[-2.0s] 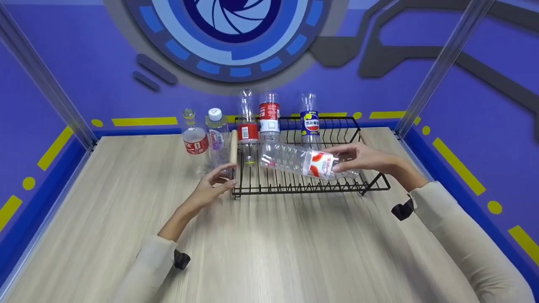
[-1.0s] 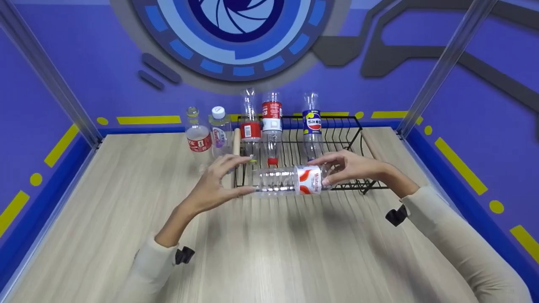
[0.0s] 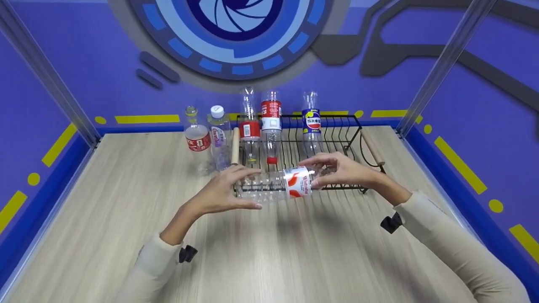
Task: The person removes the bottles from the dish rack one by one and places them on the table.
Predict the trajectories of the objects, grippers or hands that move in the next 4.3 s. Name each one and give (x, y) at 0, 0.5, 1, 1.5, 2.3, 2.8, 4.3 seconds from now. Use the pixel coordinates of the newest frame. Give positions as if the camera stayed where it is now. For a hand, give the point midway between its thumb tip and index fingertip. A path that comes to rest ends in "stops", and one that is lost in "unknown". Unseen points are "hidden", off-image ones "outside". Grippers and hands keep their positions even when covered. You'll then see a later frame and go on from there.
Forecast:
clear bottle with white and red label: (285, 184) (284, 185) (281, 181) (263, 171) (195, 141) (158, 150) (174, 146)
left hand: (265, 192) (267, 192) (262, 190) (244, 181) (191, 167) (176, 166) (182, 163)
right hand: (309, 179) (309, 181) (323, 172) (362, 146) (376, 150) stops

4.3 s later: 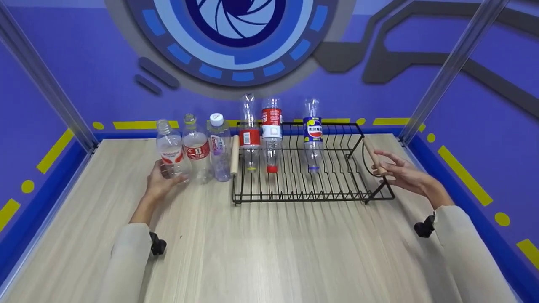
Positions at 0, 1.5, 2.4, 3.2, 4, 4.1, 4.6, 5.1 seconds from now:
left hand: (180, 171) (222, 180) (242, 170) stops
right hand: (379, 161) (379, 161) (379, 161) (355, 140) (318, 142) (315, 144) (318, 145) (328, 143)

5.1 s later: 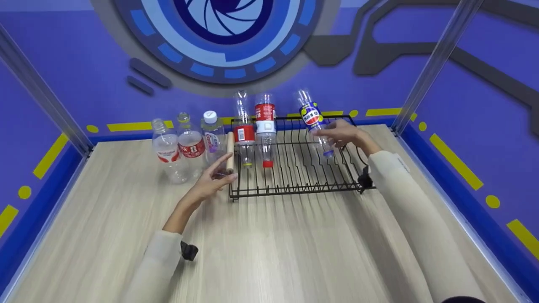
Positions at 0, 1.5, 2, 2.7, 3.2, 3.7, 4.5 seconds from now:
Pepsi bottle with blue label: (314, 122) (294, 165) (294, 174) (284, 184) (283, 187) (275, 181) (233, 163)
left hand: (237, 167) (237, 167) (240, 169) (263, 188) (265, 194) (258, 189) (217, 180)
right hand: (322, 135) (314, 168) (312, 176) (304, 184) (303, 186) (319, 166) (374, 151)

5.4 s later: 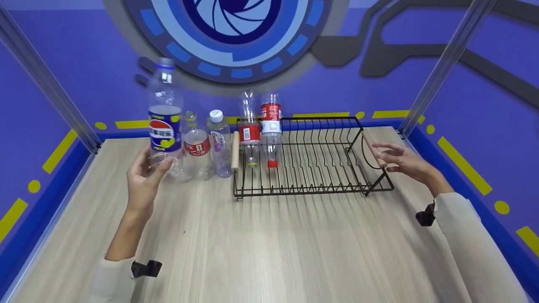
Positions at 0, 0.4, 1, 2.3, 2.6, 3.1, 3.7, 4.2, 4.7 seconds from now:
Pepsi bottle with blue label: (165, 120) (132, 126) (122, 146) (149, 154) stops
left hand: (167, 154) (153, 155) (140, 163) (160, 172) (162, 173) (156, 182) (190, 185) (228, 179) (242, 175)

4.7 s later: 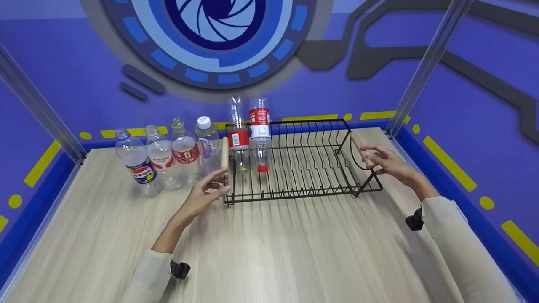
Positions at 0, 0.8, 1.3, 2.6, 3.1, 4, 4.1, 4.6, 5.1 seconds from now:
red-capped water bottle: (260, 134) (260, 134) (260, 134) (264, 132) (282, 125) (286, 126) (287, 128) (292, 147) (290, 167)
right hand: (366, 155) (322, 132) (285, 141) (269, 142) (286, 139) (299, 133) (300, 134) (307, 149) (306, 166)

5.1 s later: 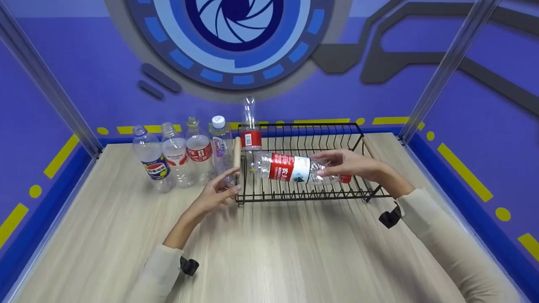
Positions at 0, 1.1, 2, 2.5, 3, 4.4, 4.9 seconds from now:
red-capped water bottle: (302, 169) (289, 180) (280, 186) (281, 179) (273, 168) (91, 109) (84, 136)
left hand: (242, 181) (246, 172) (262, 190) (265, 185) (255, 174) (122, 135) (113, 151)
right hand: (318, 169) (304, 177) (296, 182) (297, 177) (317, 162) (380, 156) (377, 158)

